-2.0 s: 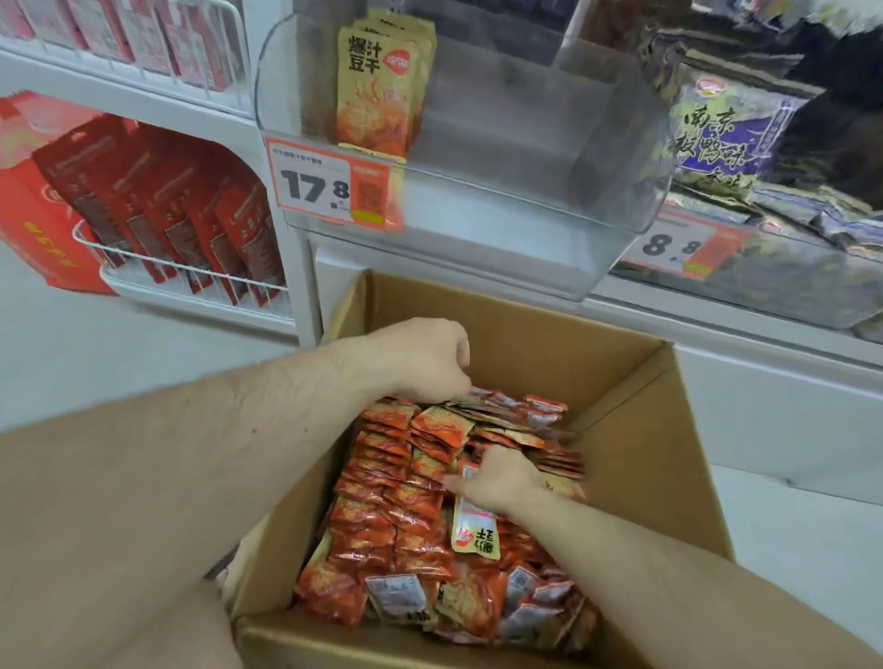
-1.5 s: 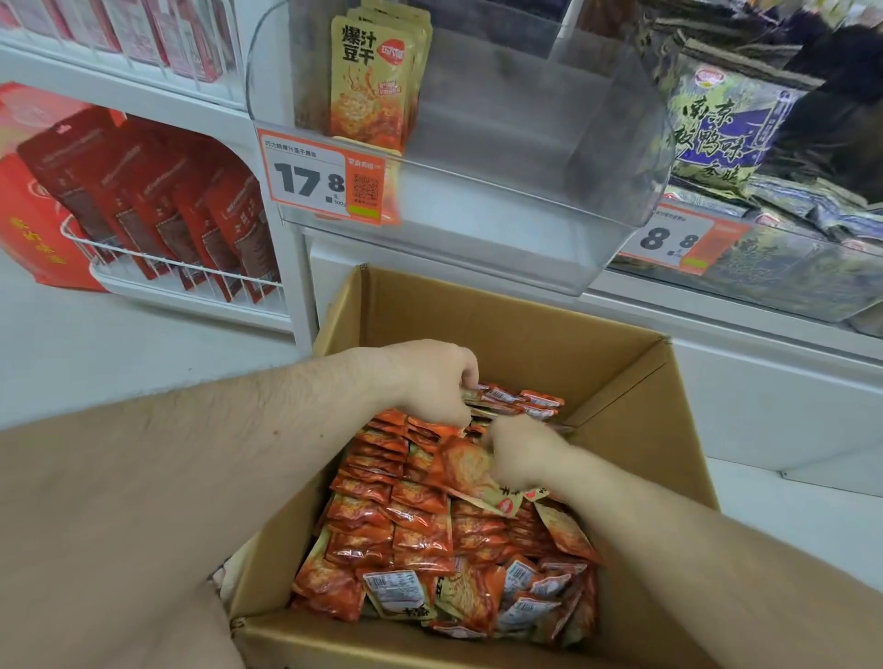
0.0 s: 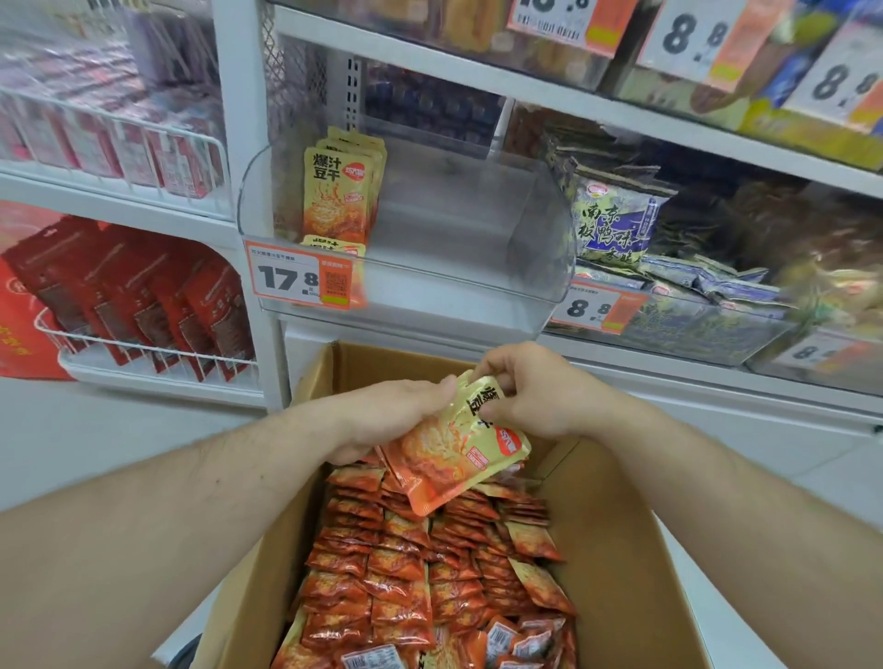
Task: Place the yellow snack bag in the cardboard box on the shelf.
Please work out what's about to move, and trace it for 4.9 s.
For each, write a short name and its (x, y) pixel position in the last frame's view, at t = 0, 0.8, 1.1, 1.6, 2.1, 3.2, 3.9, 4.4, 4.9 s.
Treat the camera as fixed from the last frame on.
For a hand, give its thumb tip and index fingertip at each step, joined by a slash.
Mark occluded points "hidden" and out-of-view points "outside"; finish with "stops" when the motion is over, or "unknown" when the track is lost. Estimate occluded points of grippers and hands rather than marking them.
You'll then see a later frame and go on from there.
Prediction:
yellow and orange snack bag: (455, 448) (420, 252) (346, 214) (318, 245) (322, 213) (329, 204) (326, 206) (334, 228) (334, 228)
left hand: (465, 389)/(469, 411) (387, 269)/(385, 259) (331, 297)/(333, 234) (334, 291)/(333, 239) (336, 293)/(334, 244) (339, 297)/(337, 244) (341, 293)/(329, 228) (400, 404)/(401, 382) (398, 460)/(401, 448)
right hand: (479, 412)/(470, 393) (433, 273)/(438, 267) (367, 229)/(379, 222) (349, 270)/(348, 260) (336, 243)/(339, 228) (324, 241)/(343, 226) (329, 249)/(338, 232) (416, 314)/(414, 316) (423, 508)/(421, 502)

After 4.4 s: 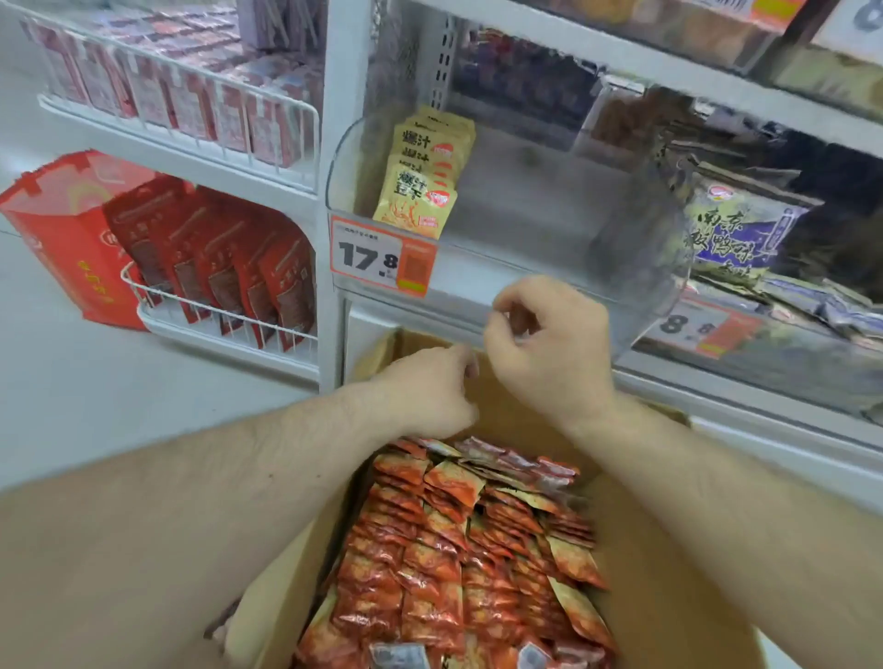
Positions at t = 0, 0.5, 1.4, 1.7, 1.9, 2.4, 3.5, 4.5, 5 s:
yellow and orange snack bag: (454, 483) (452, 483) (472, 444) (423, 438) (416, 445) (461, 410) hidden hidden hidden
yellow and orange snack bag: hidden hidden (481, 511) (461, 501) (462, 495) (501, 433) (451, 163) (402, 208) (410, 216)
left hand: (467, 405)/(471, 381) (455, 462)/(458, 449) (462, 446)/(465, 435) (413, 447)/(428, 430) (408, 451)/(428, 432) (477, 445)/(504, 416) (424, 282)/(426, 209) (421, 289)/(424, 211) (455, 419)/(464, 393)
right hand: (504, 311)/(501, 314) (465, 511)/(462, 503) (538, 457)/(547, 463) (478, 501)/(483, 514) (488, 515)/(481, 506) (513, 471)/(515, 457) (455, 174)/(467, 159) (401, 241)/(418, 233) (492, 413)/(504, 424)

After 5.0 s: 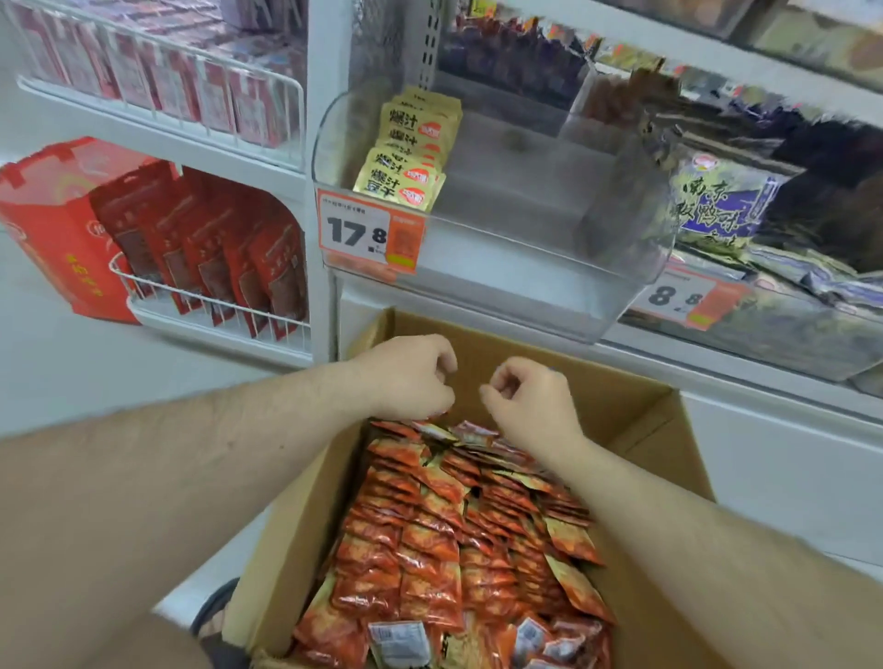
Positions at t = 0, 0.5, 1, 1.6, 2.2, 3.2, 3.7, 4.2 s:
yellow and orange snack bag: hidden (505, 458) (482, 414) (431, 414) (468, 401) hidden hidden hidden
yellow and orange snack bag: hidden hidden hidden (505, 461) (498, 397) (571, 329) (539, 208) (543, 216)
left hand: (447, 391)/(456, 367) (464, 429)/(470, 417) (485, 381)/(473, 408) (440, 417)/(445, 395) (463, 368)/(485, 395) (565, 277)/(555, 268) (404, 218)/(455, 204) (406, 209)/(437, 201)
right hand: (485, 388)/(496, 398) (518, 464)/(518, 452) (508, 409)/(503, 409) (529, 475)/(524, 474) (520, 406)/(519, 419) (579, 332)/(571, 317) (543, 214)/(543, 192) (551, 215)/(543, 211)

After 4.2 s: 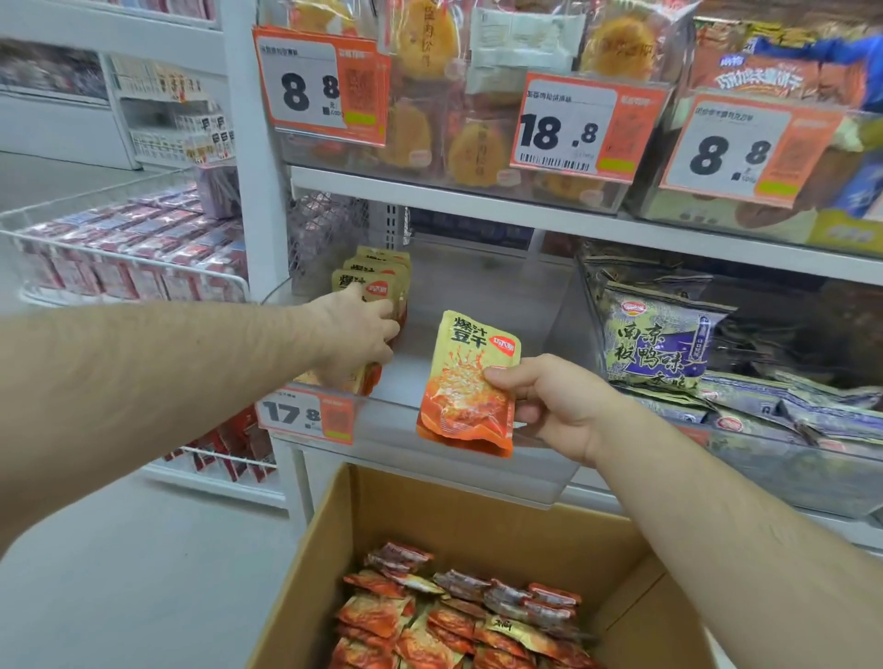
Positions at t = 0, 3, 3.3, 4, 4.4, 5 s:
yellow and orange snack bag: (472, 382) hidden (342, 357) (349, 346) (337, 341) (337, 341)

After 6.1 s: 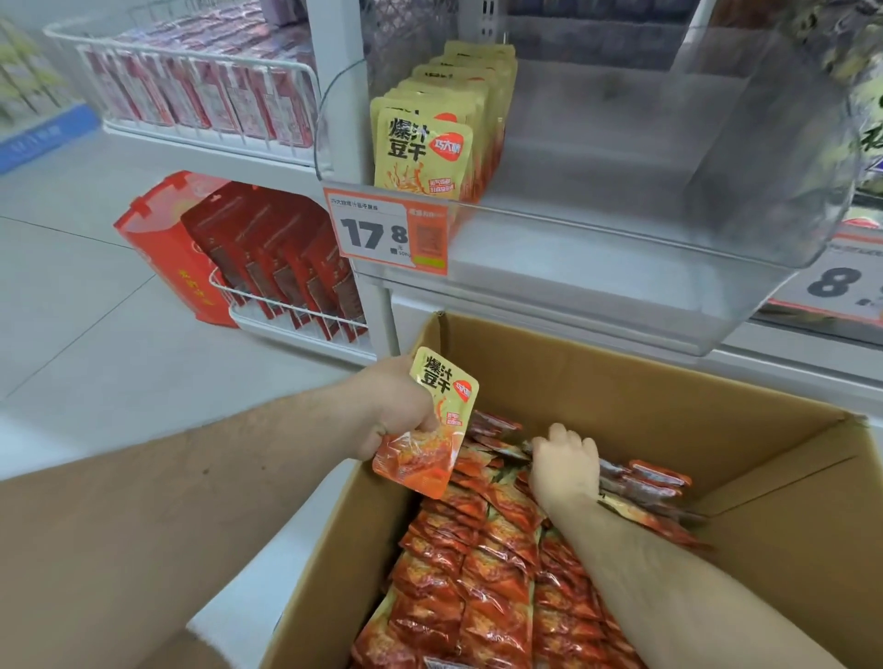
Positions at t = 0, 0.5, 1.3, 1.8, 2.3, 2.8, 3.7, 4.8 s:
yellow and orange snack bag: (428, 422) (452, 398) (419, 334) hidden hidden hidden hidden hidden
yellow and orange snack bag: (513, 450) (572, 422) (470, 333) (493, 303) (414, 155) (407, 165) stops
yellow and orange snack bag: hidden hidden hidden hidden hidden hidden (468, 455) (429, 424)
left hand: (428, 431)/(444, 399) (437, 406)/(468, 372) (461, 339)/(489, 278) (475, 286)/(465, 219) (410, 271)/(391, 159) (411, 269)/(391, 157) (447, 382)/(453, 353) (423, 417)/(448, 384)
right hand: (544, 452)/(538, 448) (623, 425)/(615, 424) (511, 427)/(477, 362) (507, 280)/(516, 242) (404, 170)/(429, 134) (397, 175)/(464, 110) (468, 461)/(472, 461) (537, 517)/(532, 516)

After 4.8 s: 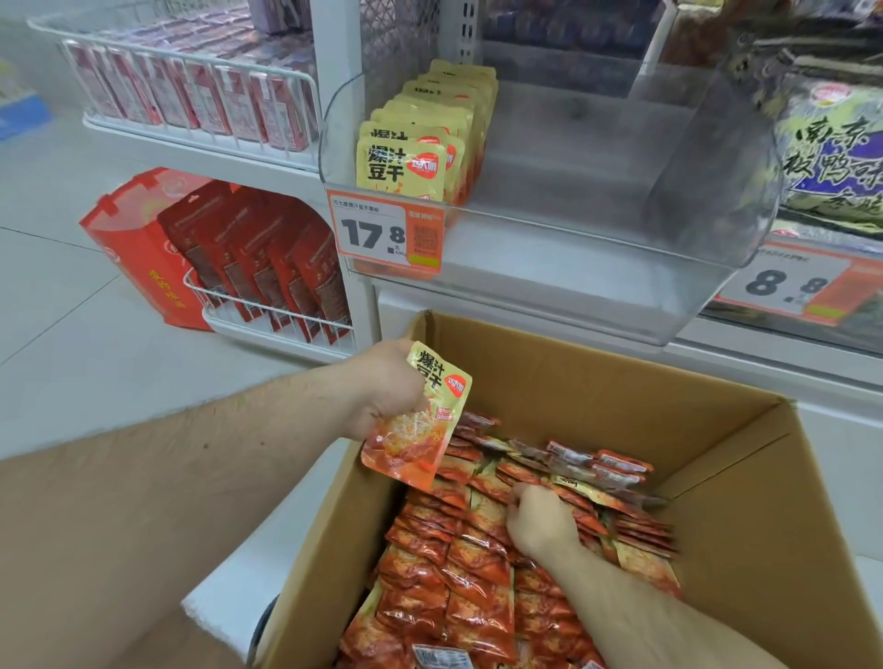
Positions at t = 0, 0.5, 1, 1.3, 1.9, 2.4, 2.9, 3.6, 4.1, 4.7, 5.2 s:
yellow and orange snack bag: (499, 486) (482, 403) (450, 360) (455, 353) (453, 49) (403, 163) (395, 167) stops
yellow and orange snack bag: hidden hidden hidden hidden hidden hidden hidden (589, 490) (513, 441) (432, 427) (415, 422)
yellow and orange snack bag: hidden hidden hidden hidden hidden hidden hidden hidden hidden (495, 514) (528, 457)
left hand: (415, 408)/(437, 378) (390, 400)/(431, 394) (441, 364)/(466, 301) (448, 357)/(475, 283) (396, 245)/(370, 173) (397, 283)/(396, 178) (403, 289)/(409, 178) (498, 435)/(521, 408) (518, 414)/(483, 446) (447, 428)/(448, 407) (425, 415)/(430, 400)
right hand: (517, 505)/(512, 505) (511, 459)/(505, 461) (499, 395)/(526, 294) (472, 334)/(475, 257) (481, 53)/(500, 32) (402, 183)/(417, 158) (392, 183)/(428, 159) (613, 504)/(610, 493) (555, 429)/(563, 440) (515, 551)/(510, 523) (553, 464)/(550, 474)

